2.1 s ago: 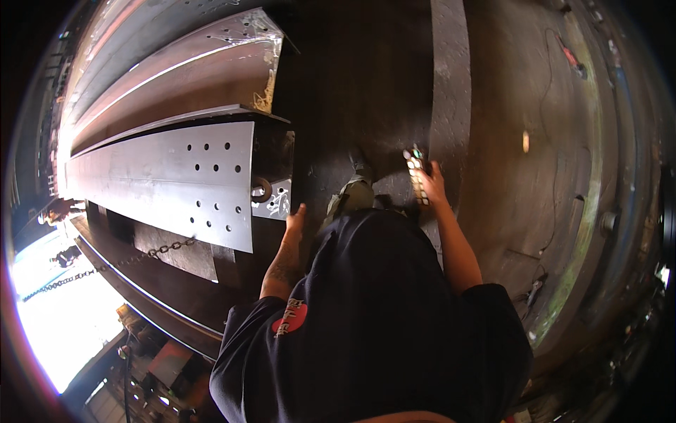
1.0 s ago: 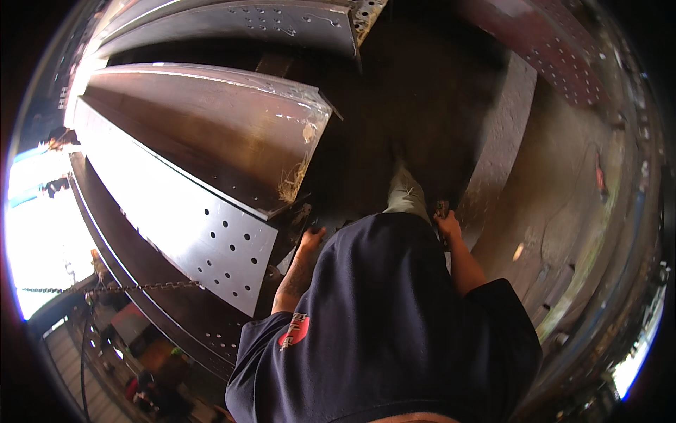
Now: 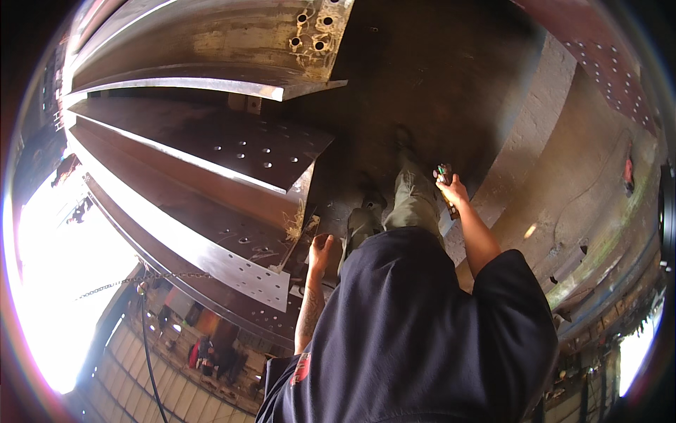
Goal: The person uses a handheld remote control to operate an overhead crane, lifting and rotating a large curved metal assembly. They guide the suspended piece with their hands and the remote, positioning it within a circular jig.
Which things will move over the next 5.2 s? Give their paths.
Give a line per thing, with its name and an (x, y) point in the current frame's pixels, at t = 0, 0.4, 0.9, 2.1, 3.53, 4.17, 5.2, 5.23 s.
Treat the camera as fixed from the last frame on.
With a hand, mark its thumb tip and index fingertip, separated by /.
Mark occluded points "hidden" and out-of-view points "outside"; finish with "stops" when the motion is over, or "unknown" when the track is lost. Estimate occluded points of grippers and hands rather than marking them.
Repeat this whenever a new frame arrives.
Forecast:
handheld crane remote control: (448, 190) (440, 175) (453, 182) (460, 107) (425, 103) (336, 192) (292, 175) (292, 175)
left hand: (332, 237)/(327, 235) (338, 233)/(333, 230) (335, 245)/(330, 246) (361, 233)/(361, 235) (432, 236)/(433, 238) (443, 236)/(448, 234) (376, 267)/(381, 266) (372, 266)/(378, 265)
right hand: (438, 182)/(453, 178) (429, 168)/(443, 164) (443, 174)/(457, 169) (447, 103)/(460, 97) (419, 116)/(417, 99) (346, 207)/(316, 181) (297, 185)/(284, 163) (295, 184)/(283, 162)

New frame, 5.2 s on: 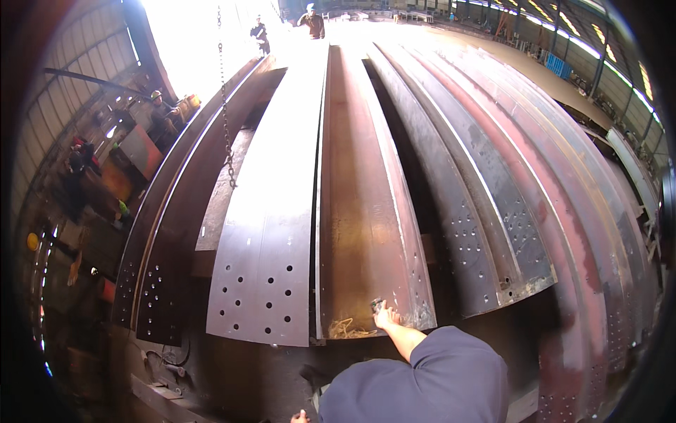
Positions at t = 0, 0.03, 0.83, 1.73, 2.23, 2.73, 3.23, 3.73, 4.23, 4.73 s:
handheld crane remote control: (379, 310) (380, 310) (379, 304) (379, 308) (380, 306) (380, 304) (377, 295) (382, 327) (411, 364) outside
left hand: (303, 408)/(303, 412) (302, 405)/(303, 409) (307, 388)/(303, 390) (310, 394)/(309, 400) (310, 399)/(306, 402) (308, 397)/(304, 400) (308, 396)/(304, 399) (302, 396)/(296, 401) (284, 356)/(281, 358) (289, 342)/(290, 347)
right hand: (373, 317)/(387, 300) (374, 315)/(388, 299) (375, 312)/(386, 294) (379, 314)/(387, 298) (379, 314)/(387, 298) (378, 308)/(387, 298) (374, 300)/(383, 292) (377, 328)/(384, 313) (403, 364)/(415, 352) outside

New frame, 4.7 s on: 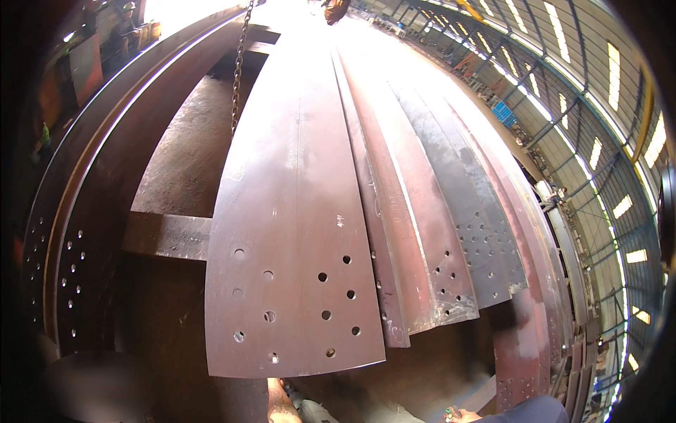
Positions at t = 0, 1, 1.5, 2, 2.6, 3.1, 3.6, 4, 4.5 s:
handheld crane remote control: (453, 415) (489, 350) (497, 320) (433, 401) (429, 419) (440, 421) (457, 390) (464, 371) (487, 357)
steel crane hook on a chain: hidden hidden (253, 379) (126, 405) (387, 314) (434, 280) (456, 280) (499, 267) (507, 328)
left hand: (270, 355)/(269, 362) (263, 371)/(257, 377) (254, 379)/(247, 383) (126, 408)/(110, 400) (382, 318)/(382, 315) (435, 276)/(433, 279) (459, 277)/(453, 278) (502, 268)/(496, 267) (509, 330)/(505, 329)
right hand: (449, 416)/(454, 411) (479, 364)/(490, 357) (495, 320)/(499, 315) (430, 405)/(429, 400) (429, 418)/(433, 413) (438, 418)/(440, 414) (456, 388)/(453, 386) (465, 369)/(462, 368) (485, 356)/(482, 351)

